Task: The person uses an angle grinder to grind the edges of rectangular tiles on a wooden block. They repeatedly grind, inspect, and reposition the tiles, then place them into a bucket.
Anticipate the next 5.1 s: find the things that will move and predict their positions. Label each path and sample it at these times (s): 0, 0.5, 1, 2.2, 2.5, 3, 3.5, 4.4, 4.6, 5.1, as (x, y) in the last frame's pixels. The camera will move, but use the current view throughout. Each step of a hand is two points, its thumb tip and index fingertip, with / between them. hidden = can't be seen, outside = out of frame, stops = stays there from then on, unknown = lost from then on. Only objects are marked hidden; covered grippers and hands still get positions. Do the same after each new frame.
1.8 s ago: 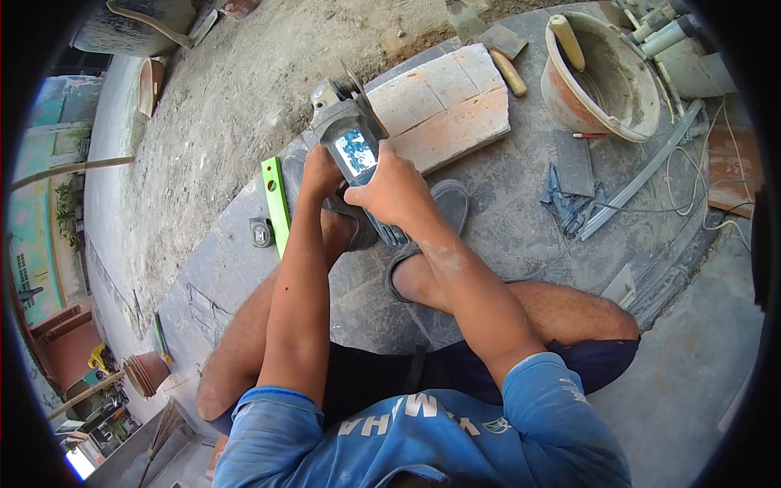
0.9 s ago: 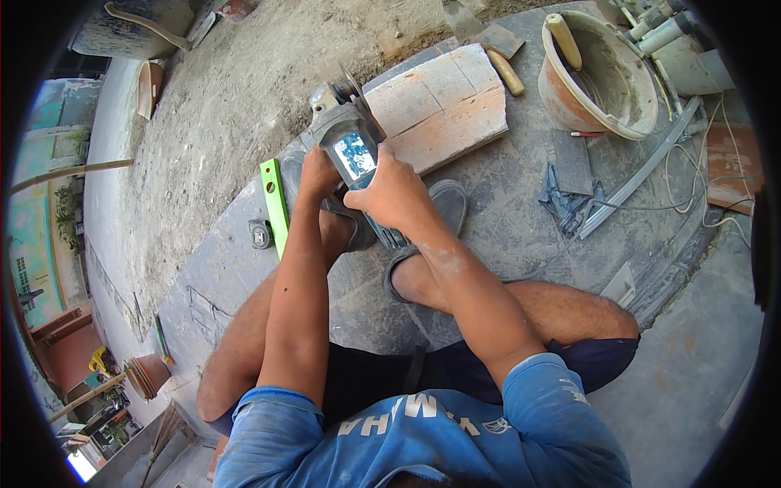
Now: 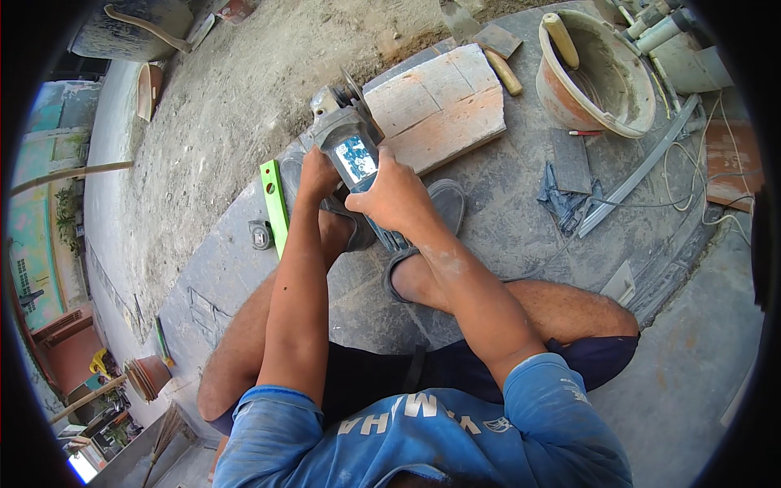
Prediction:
blue and gray angle grinder: (354, 157) (355, 159) (357, 160) (358, 164) (359, 164) (361, 165) (363, 167) (370, 169) stops

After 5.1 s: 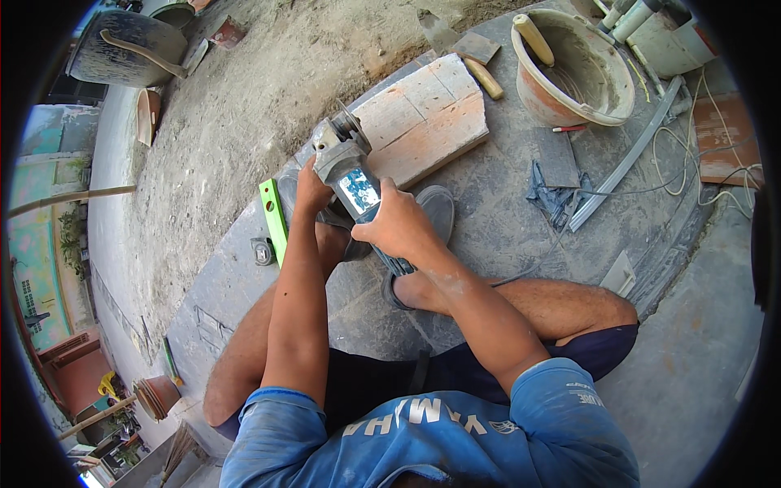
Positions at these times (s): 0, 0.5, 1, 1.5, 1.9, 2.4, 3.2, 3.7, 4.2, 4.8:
blue and gray angle grinder: (356, 188) (361, 189) (364, 189) (368, 190) (369, 190) (373, 191) (378, 192) (424, 125) (477, 57) (527, 45)
left hand: (341, 175)/(334, 159) (342, 175)/(335, 160) (345, 173)/(337, 160) (349, 171)/(338, 159) (351, 170)/(340, 160) (353, 168)/(343, 158) (358, 166)/(348, 157) (369, 179)/(331, 161) (541, 207)/(521, 158) (603, 217)/(556, 149)

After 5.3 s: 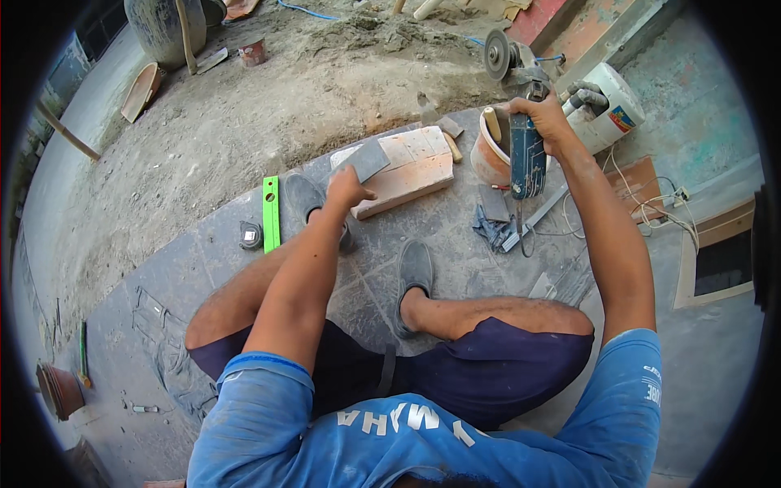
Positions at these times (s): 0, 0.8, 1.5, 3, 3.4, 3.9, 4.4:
blue and gray angle grinder: (526, 112) (493, 100) (452, 174) (439, 184) (434, 187) stops
left hand: (375, 198)/(351, 174) (353, 196)/(335, 155) (352, 195)/(339, 160) (353, 196)/(345, 155) stops
right hand: (507, 106)/(526, 83) (474, 78)/(478, 65) (446, 184)/(445, 158) (435, 195)/(433, 168) (429, 198)/(429, 174) stops

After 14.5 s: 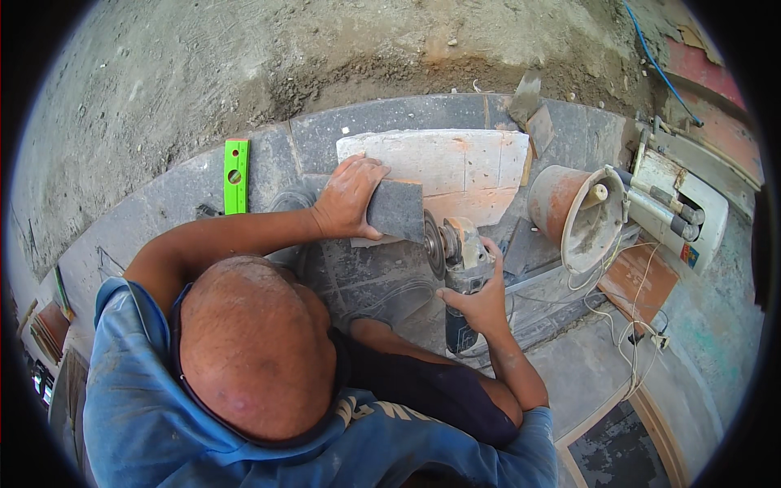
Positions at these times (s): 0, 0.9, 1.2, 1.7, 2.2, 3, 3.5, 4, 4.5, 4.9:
blue and gray angle grinder: hidden hidden hidden (469, 259) (470, 255) (495, 285) (483, 290) (469, 265) (468, 254) (467, 254)
left hand: (373, 231)/(389, 168) (377, 234)/(390, 168) (377, 234)/(389, 168) (378, 235)/(390, 169) (378, 235)/(390, 169) (388, 230)/(421, 201) (387, 231)/(397, 151) (379, 229)/(389, 160) (383, 231)/(395, 166) (385, 233)/(397, 167)

